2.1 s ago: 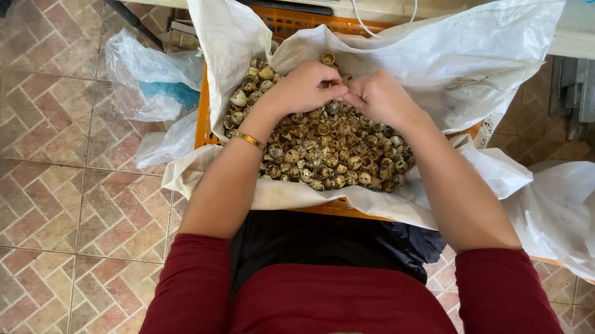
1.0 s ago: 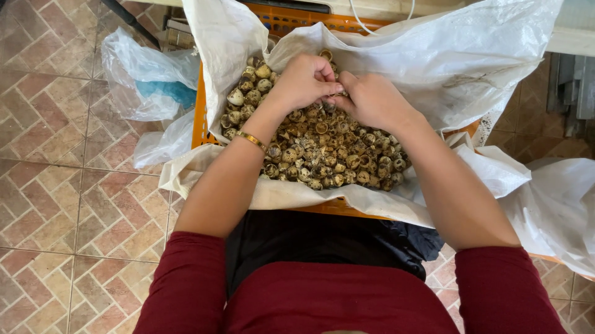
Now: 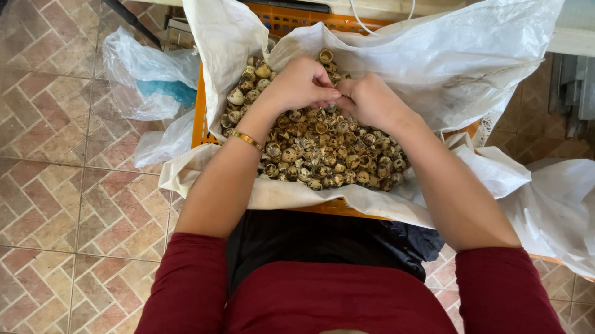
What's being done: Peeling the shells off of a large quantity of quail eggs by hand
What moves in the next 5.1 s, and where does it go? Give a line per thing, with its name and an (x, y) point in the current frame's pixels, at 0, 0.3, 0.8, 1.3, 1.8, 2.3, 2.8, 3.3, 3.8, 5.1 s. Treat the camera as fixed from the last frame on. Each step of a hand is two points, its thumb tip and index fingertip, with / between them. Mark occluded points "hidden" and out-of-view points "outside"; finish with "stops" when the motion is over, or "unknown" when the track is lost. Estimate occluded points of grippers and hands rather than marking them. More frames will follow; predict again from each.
speckled quail eggshell piece: (338, 96) (336, 95) (336, 97) (335, 95) (336, 95) (340, 86) (343, 88) (339, 89) (342, 81) (339, 86)
left hand: (340, 97)/(332, 100) (334, 92)/(331, 96) (330, 109)/(332, 99) (334, 95)/(324, 108) (337, 98)/(318, 110) (341, 89)/(338, 94) (343, 96)/(345, 99) (338, 90)/(338, 82) (342, 82)/(335, 83) (333, 103)/(334, 98)
right hand: (331, 102)/(341, 106) (335, 107)/(340, 105) (338, 99)/(342, 102) (332, 106)/(339, 107) (330, 103)/(343, 105) (334, 90)/(355, 105) (343, 94)/(353, 99) (337, 94)/(345, 104) (340, 90)/(327, 66) (344, 87)/(343, 93)

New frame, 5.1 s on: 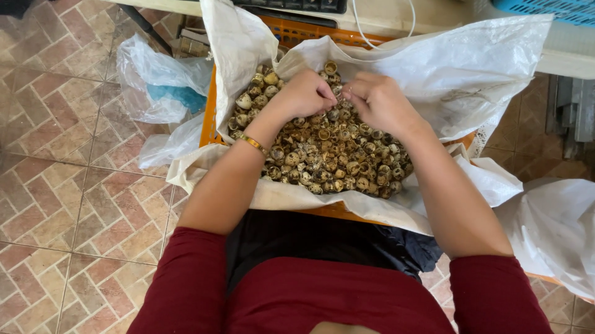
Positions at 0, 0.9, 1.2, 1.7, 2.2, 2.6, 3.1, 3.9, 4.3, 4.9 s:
left hand: (335, 110)/(336, 106) (334, 105)/(334, 104) (336, 106)/(335, 103) (338, 103)/(341, 100) (344, 103)/(349, 98) (342, 96)/(342, 72) (326, 74)/(332, 68) (329, 79)/(334, 71) stops
right hand: (346, 94)/(345, 100) (345, 99)/(338, 103) (343, 102)/(336, 103) (339, 102)/(338, 100) (339, 105)/(347, 104) (335, 104)/(330, 89) (351, 92)/(343, 95) (347, 86)/(348, 100) (340, 91)/(360, 109) (345, 100)/(335, 85)

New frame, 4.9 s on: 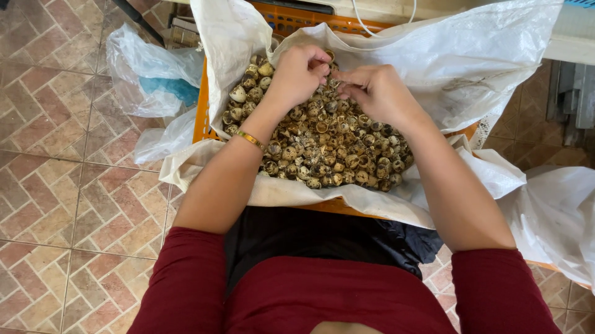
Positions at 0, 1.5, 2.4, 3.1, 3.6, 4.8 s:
left hand: (327, 68)/(332, 61) (329, 67)/(333, 62) (332, 76)/(337, 72) (334, 84)/(331, 75) (334, 93)/(331, 79) (339, 89)/(319, 93)
right hand: (343, 91)/(332, 76) (343, 79)/(355, 93) (352, 69)/(360, 87) (348, 104)/(345, 107) (342, 114)/(337, 116) (339, 102)/(349, 108)

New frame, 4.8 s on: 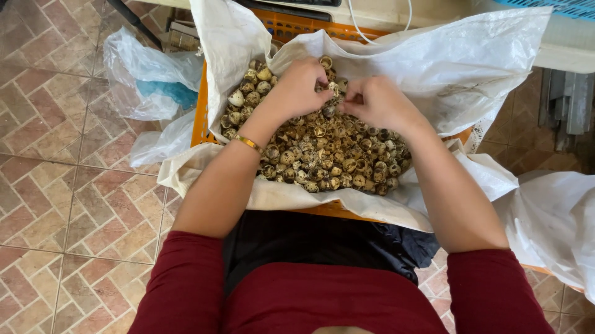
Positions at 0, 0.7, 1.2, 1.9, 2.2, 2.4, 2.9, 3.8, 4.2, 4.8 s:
speckled cracked quail egg: (333, 90) (340, 92) (339, 89) (341, 89) (343, 88) (346, 83) (350, 77) (346, 80) (340, 80) (342, 80)
left hand: (337, 95)/(317, 98) (336, 96)/(335, 102) (333, 90)/(325, 99) (333, 90)/(330, 76) (333, 90)/(331, 75) (336, 86)/(330, 79) (341, 79)/(333, 86) (342, 68)/(333, 82) (340, 70)/(335, 84) (333, 63)/(331, 76)
right hand: (337, 107)/(346, 113) (333, 109)/(327, 83) (330, 103)/(327, 82) (330, 106)/(326, 87) (332, 98)/(329, 88) (335, 90)/(333, 84) (342, 80)/(339, 78) (338, 85)/(337, 79) (337, 83)/(333, 95) (340, 85)/(326, 80)

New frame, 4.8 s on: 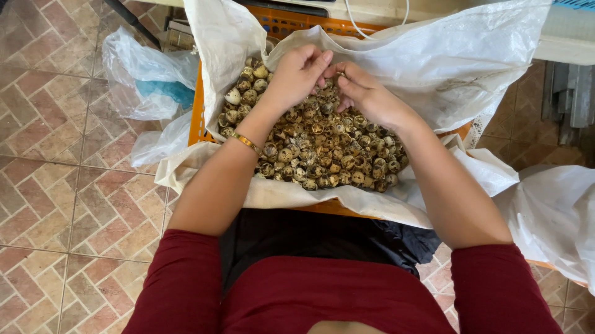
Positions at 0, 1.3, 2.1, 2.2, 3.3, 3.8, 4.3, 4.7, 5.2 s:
left hand: (330, 58)/(328, 71) (352, 100)/(346, 83) (348, 75)/(341, 73) (349, 72)/(346, 68) (343, 77)/(347, 73) (344, 74)/(342, 70) (339, 80)/(337, 76) (341, 77)/(338, 72) (339, 83)/(336, 77)
right hand: (336, 80)/(323, 76) (352, 58)/(325, 65) (352, 78)/(337, 80) (351, 71)/(337, 77) (340, 78)/(341, 76) (344, 75)/(338, 68) (336, 84)/(334, 80) (341, 81)/(331, 70) (335, 89)/(334, 70)

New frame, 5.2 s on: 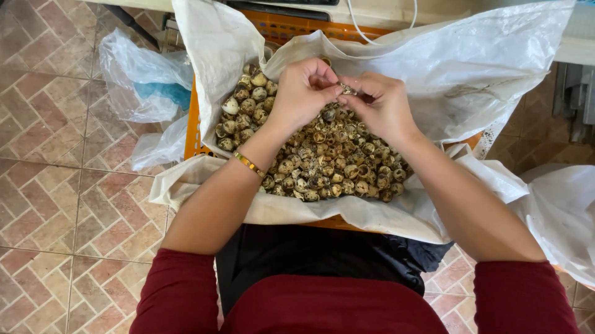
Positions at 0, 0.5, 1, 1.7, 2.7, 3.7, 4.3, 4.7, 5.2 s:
left hand: (342, 92)/(338, 87) (342, 92)/(339, 82) (339, 87)/(337, 87) (338, 86)/(342, 92) (345, 99)/(349, 92) (337, 90)/(342, 81) (338, 85)/(347, 96) (344, 94)/(347, 98) (335, 97)/(340, 105)
right hand: (337, 98)/(336, 79) (342, 92)/(348, 91) (344, 90)/(347, 93) (341, 92)/(345, 103) (348, 83)/(355, 97) (349, 88)/(345, 84) (344, 90)/(337, 84) (349, 95)/(331, 78) (344, 92)/(339, 96)

